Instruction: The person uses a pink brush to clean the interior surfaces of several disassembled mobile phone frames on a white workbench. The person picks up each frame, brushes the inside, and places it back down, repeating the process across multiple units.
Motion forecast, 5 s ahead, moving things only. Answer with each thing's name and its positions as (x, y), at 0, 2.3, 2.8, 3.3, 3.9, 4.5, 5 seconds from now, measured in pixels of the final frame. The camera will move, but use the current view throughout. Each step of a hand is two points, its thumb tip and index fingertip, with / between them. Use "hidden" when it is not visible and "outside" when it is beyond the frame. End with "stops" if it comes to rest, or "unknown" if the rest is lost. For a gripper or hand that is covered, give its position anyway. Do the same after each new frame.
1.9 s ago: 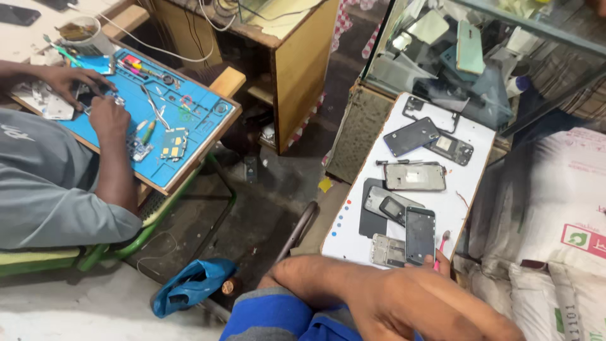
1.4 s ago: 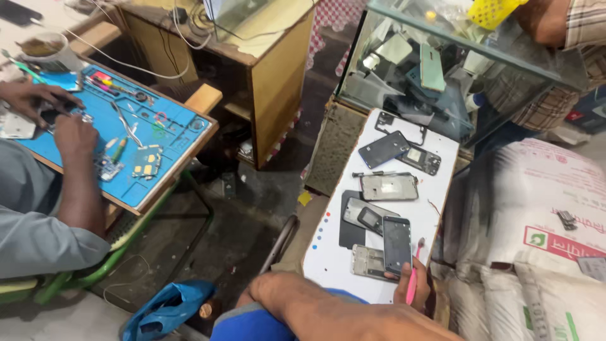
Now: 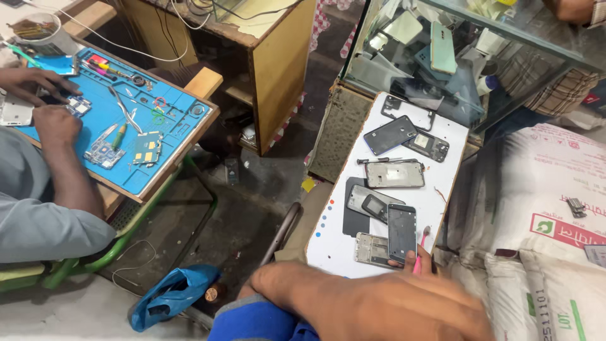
pink toothbrush: (420, 252) (419, 259) (419, 258) (417, 257) (424, 270) (413, 258) (406, 256)
dark phone frame with a light rim: (402, 234) (402, 232) (402, 232) (400, 232) (406, 241) (376, 229) (373, 228)
right hand: (416, 252)/(416, 247) (415, 257)/(423, 249) (415, 258)/(423, 250) (415, 257)/(422, 249) (416, 261)/(418, 254) (397, 261)/(407, 239) (397, 264)/(396, 242)

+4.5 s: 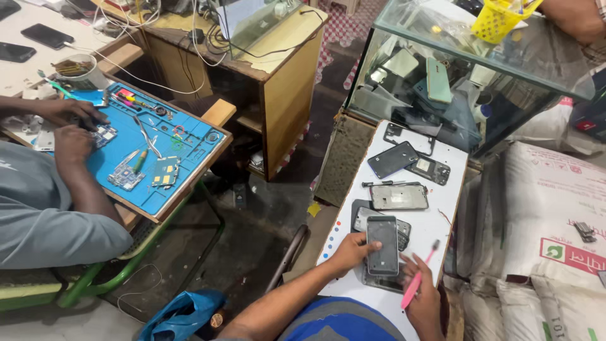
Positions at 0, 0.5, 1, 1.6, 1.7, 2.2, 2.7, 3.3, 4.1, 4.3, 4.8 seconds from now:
pink toothbrush: (419, 275) (413, 273) (384, 271) (381, 267) (391, 264) (383, 267) (392, 261) (393, 263) (382, 267) (394, 262) (385, 267)
dark phone frame with a light rim: (383, 246) (379, 245) (379, 236) (381, 241) (381, 240) (377, 234) (373, 231) stops
left hand: (379, 245)/(381, 247) (374, 243)/(379, 246) (369, 235)/(378, 230) (371, 235)/(383, 236) (370, 236)/(384, 239) (370, 236)/(384, 230) (366, 234)/(384, 228) (370, 237)/(383, 227) (365, 246)/(384, 229) (364, 245)/(387, 232) (361, 242)/(385, 231)
right hand: (404, 277)/(413, 256) (404, 281)/(402, 258) (387, 282)/(388, 265) (390, 279)/(387, 267) (392, 275)/(392, 264) (388, 276)/(391, 271) (390, 275)/(391, 269) (391, 276)/(393, 269) (385, 279)/(386, 267) (392, 276)/(395, 262) (389, 278)/(390, 263)

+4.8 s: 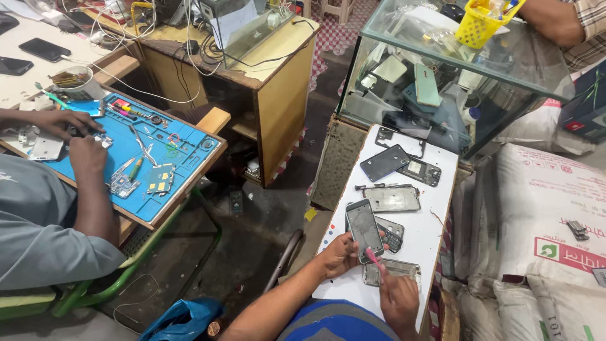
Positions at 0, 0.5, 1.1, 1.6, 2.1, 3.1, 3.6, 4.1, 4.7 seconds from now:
pink toothbrush: (380, 268) (386, 265) (388, 265) (380, 270) (384, 271) (394, 262) (395, 265) (396, 268) (406, 264)
dark phone frame with a light rim: (365, 231) (362, 228) (363, 229) (376, 244) (382, 259) (378, 252) (381, 257) (383, 259) (378, 256)
left hand: (355, 243)/(379, 233) (353, 236)/(373, 229) (353, 240)/(373, 231) (361, 256)/(382, 250) (368, 252)/(378, 266) (356, 240)/(378, 238) (359, 242)/(373, 259) (367, 252)/(379, 253) (366, 253)/(374, 254)
right hand: (384, 280)/(385, 264) (386, 278)/(389, 264) (387, 279)/(390, 266) (384, 283)/(384, 270) (387, 282)/(387, 274) (392, 278)/(392, 268) (394, 280)/(398, 265) (403, 284)/(400, 267) (407, 280)/(406, 262)

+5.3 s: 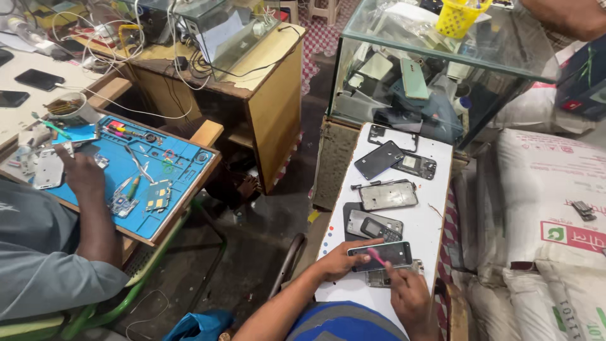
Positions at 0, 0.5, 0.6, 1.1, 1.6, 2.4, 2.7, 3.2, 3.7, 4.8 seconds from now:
pink toothbrush: (385, 265) (419, 259) (425, 259) (404, 258) (409, 259) (411, 258) (411, 261) (399, 259) (403, 259) (407, 258)
dark phone frame with a light rim: (380, 256) (377, 251) (377, 252) (369, 241) (369, 243) (368, 243) (372, 249) (372, 247) (373, 251) (375, 253)
left hand: (371, 260)/(381, 240) (368, 255)/(377, 238) (368, 254)/(377, 239) (353, 240)/(367, 229) (356, 242)/(368, 231) (353, 242)/(369, 232) (359, 247)/(372, 236) (360, 247)/(372, 236) (363, 250)/(374, 237) (363, 250)/(377, 239)
right hand: (398, 280)/(391, 262) (415, 275)/(415, 257) (421, 272)/(425, 256) (408, 276)/(406, 255) (410, 274)/(411, 256) (411, 273)/(413, 257) (412, 273)/(413, 257) (405, 277)/(404, 257) (405, 275)/(403, 257) (409, 272)/(409, 255)

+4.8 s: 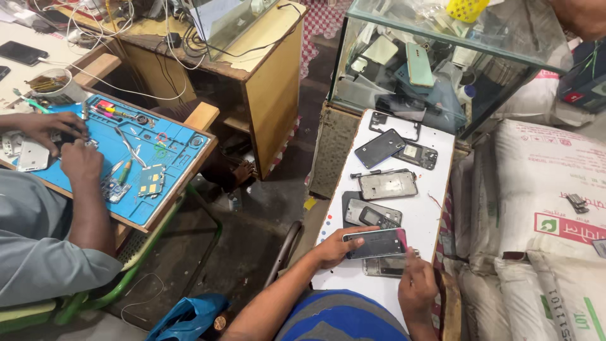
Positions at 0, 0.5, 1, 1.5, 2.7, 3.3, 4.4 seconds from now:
pink toothbrush: (407, 249) (401, 250) (406, 248) (384, 260) (394, 250) (390, 255) (401, 245)
left hand: (363, 241)/(377, 230) (366, 245)/(377, 231) (365, 245)/(377, 231) (370, 257)/(380, 238) (369, 254)/(381, 230) (361, 255)/(382, 235) (355, 228)/(375, 224)
right hand: (408, 263)/(409, 246) (405, 265)/(403, 247) (407, 263)/(407, 247) (391, 270)/(386, 254) (395, 265)/(392, 248) (393, 268)/(390, 253) (401, 264)/(400, 249)

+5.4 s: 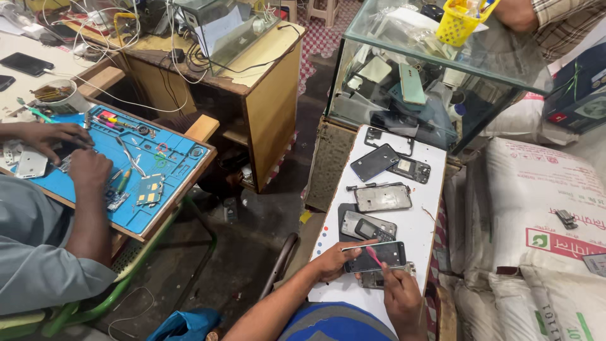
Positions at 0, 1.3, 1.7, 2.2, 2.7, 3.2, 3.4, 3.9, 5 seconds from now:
pink toothbrush: (382, 265) (406, 259) (392, 261) (401, 261) (395, 261) (382, 265) (396, 260) (389, 262) (385, 263)
left hand: (360, 249)/(376, 244) (354, 243)/(374, 241) (353, 242)/(375, 239) (354, 245)/(377, 242) (349, 250)/(377, 242) (337, 241)/(376, 239) (341, 236)/(376, 239) (349, 240)/(376, 239) (354, 241)/(375, 239)
right hand: (387, 280)/(382, 264) (405, 275)/(409, 259) (395, 277)/(396, 262) (402, 274)/(404, 261) (393, 277)/(393, 259) (389, 278)/(386, 266) (396, 276)/(396, 262) (393, 278)/(394, 263) (389, 278)/(387, 265)

